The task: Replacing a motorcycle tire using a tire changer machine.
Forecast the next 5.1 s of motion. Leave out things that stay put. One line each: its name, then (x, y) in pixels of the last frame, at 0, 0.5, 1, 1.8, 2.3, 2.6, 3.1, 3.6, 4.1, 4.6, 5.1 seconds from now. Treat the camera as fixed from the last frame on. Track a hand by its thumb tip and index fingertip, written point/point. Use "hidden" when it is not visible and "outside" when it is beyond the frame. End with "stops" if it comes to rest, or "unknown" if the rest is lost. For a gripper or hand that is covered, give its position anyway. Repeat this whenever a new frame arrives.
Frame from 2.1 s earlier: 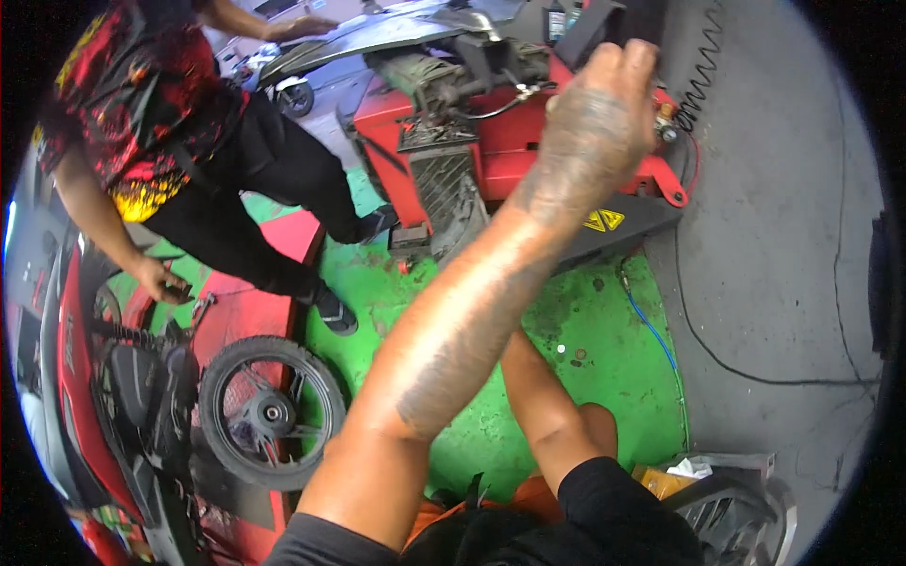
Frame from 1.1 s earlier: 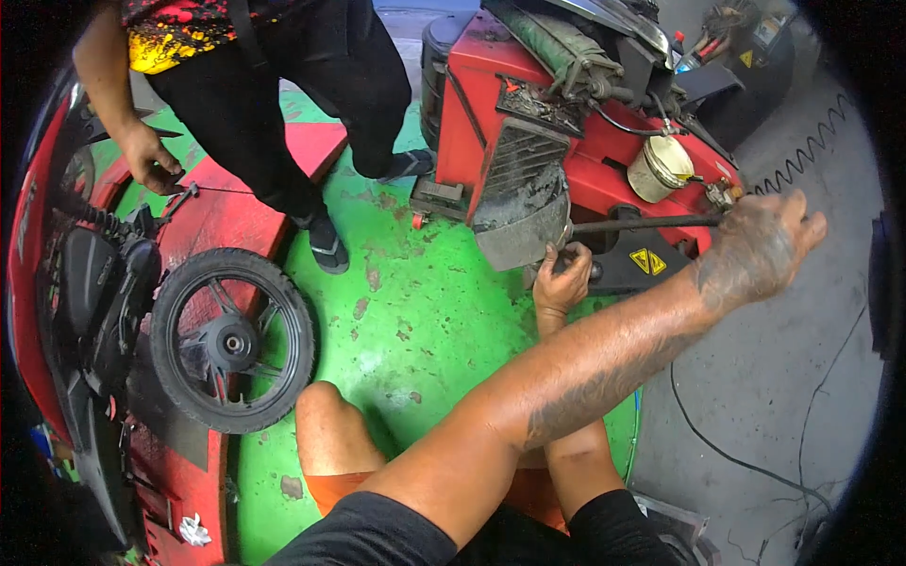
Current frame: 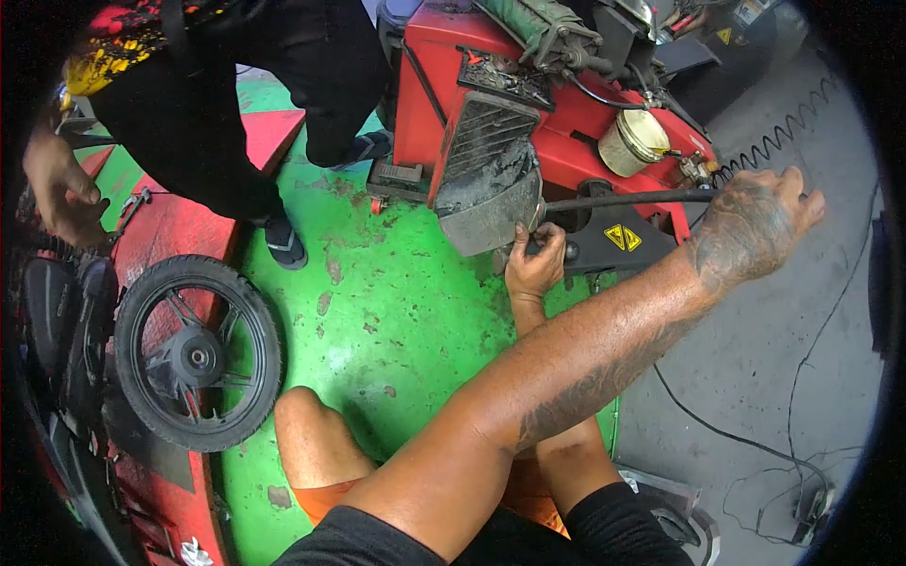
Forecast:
bead breaker blade with long black lever: (592, 201) (592, 189) (591, 191) (606, 257) (612, 261) (608, 256) (597, 268) (593, 275) (589, 268) (588, 275) (597, 283)
left hand: (791, 219)/(796, 206) (514, 359)/(517, 323) (401, 378)/(399, 359) (432, 388)/(429, 372) (417, 389)/(417, 373) (415, 384)/(415, 371) (401, 376)/(400, 363) (396, 381)/(396, 368) (390, 367)/(389, 355) (467, 267)/(460, 258) (501, 261)/(478, 239)
right hand: (515, 224)/(542, 229) (519, 215)/(548, 218) (732, 185)/(734, 176) (795, 286)/(767, 324) (787, 305)/(758, 340) (789, 305)/(761, 337) (782, 337)/(747, 369) (777, 364)/(743, 382) (788, 353)/(750, 377) (796, 373)/(752, 399) (800, 418)/(754, 438)

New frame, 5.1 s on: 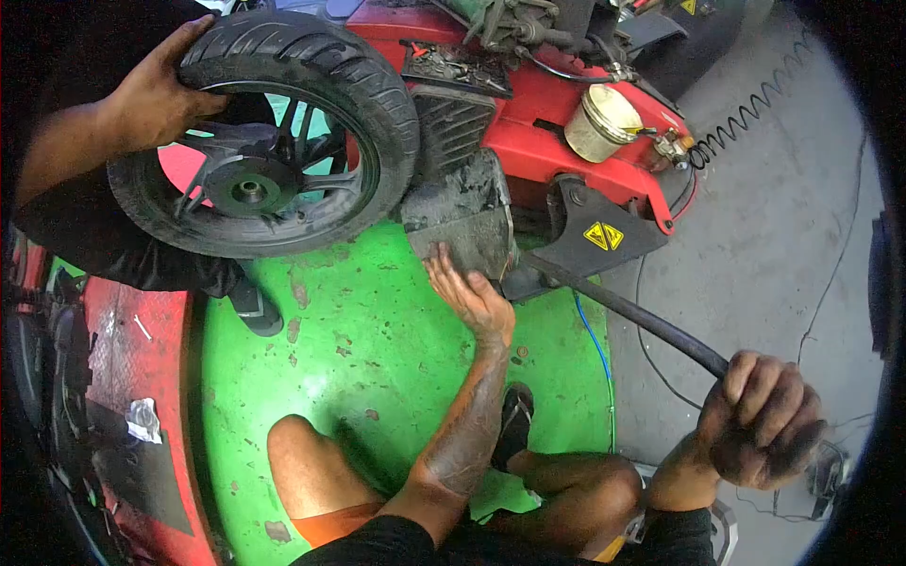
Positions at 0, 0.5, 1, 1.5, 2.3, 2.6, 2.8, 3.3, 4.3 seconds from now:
bead breaker blade with long black lever: (583, 286) (593, 273) (605, 298) (615, 339) (596, 279) (588, 276) (594, 283) (576, 270) (582, 261)
left hand: (474, 270)/(447, 247) (476, 288)/(454, 264) (492, 311)/(476, 283) (514, 338)/(489, 310) (489, 284)/(472, 260) unknown
right hand: (827, 430)/(775, 451) (858, 334)/(823, 365) (866, 370)/(843, 395) (852, 413)/(828, 441) (872, 341)/(835, 384) (835, 333)/(792, 329) (586, 277)/(595, 243) (616, 252)/(605, 229) (671, 240)/(637, 257)

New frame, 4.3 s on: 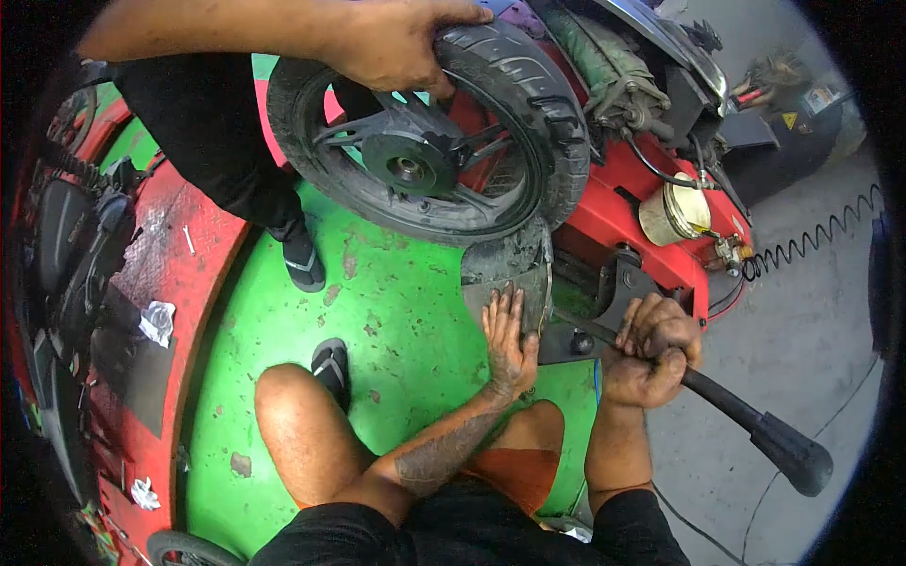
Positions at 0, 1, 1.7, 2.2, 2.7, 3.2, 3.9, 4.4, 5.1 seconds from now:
bead breaker blade with long black lever: (606, 335) (599, 333) (598, 385) (596, 382) (595, 334) (591, 286) (588, 302) (562, 322) (587, 323)
left hand: (535, 331)/(517, 291) (546, 338)/(521, 296) (546, 380)/(521, 335) (545, 375)/(520, 332) (541, 341)/(518, 302) (542, 302)/(521, 265) (541, 313)/(521, 276) unknown
right hand: (679, 351)/(649, 351) (686, 339)/(659, 346) (675, 426)/(649, 427) (673, 427)/(646, 420) (668, 344)/(640, 346) (653, 276)/(630, 283) (656, 300)/(626, 317) (639, 365)/(611, 375) (655, 345)/(628, 357)

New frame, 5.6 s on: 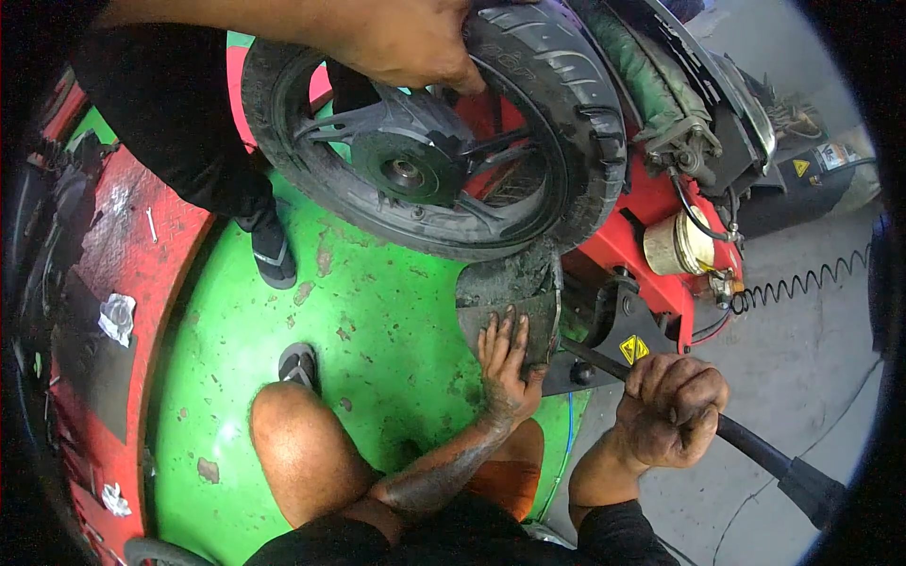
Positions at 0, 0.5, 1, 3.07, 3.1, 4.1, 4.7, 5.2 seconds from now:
right hand: (714, 413)/(678, 416) (724, 392)/(686, 398) (709, 403)/(677, 396) (715, 384)/(700, 399) (711, 390)/(697, 403) (722, 390)/(700, 405) (725, 378)/(701, 392) (721, 383)/(699, 393)

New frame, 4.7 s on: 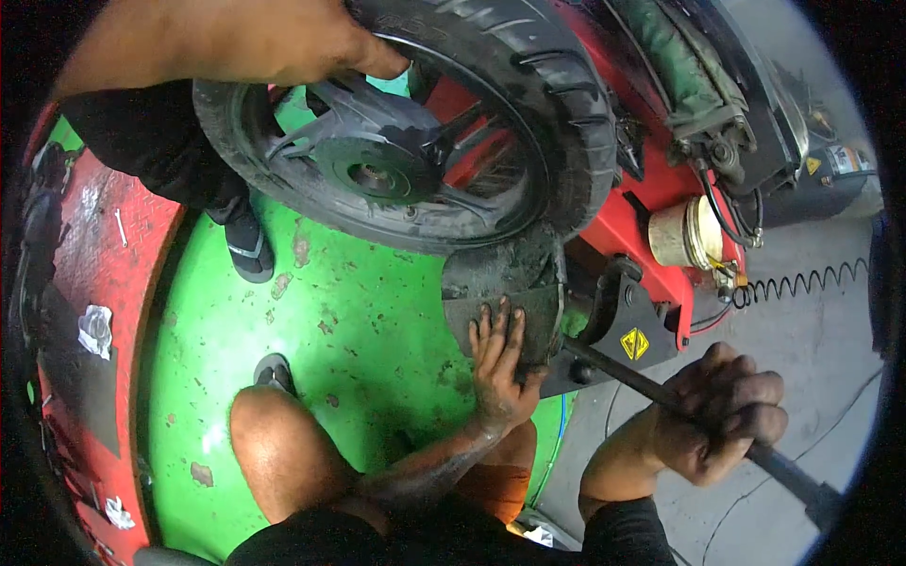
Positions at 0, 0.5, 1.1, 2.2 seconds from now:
bead breaker blade with long black lever: (626, 375) (628, 379) (621, 382) (632, 316)
left hand: (548, 362)/(519, 310) (549, 365)/(519, 310) (545, 362)/(516, 310) (533, 328)/(507, 285)
right hand: (747, 428)/(718, 433) (744, 437)/(716, 436) (740, 434)/(719, 431) (720, 312)/(717, 310)

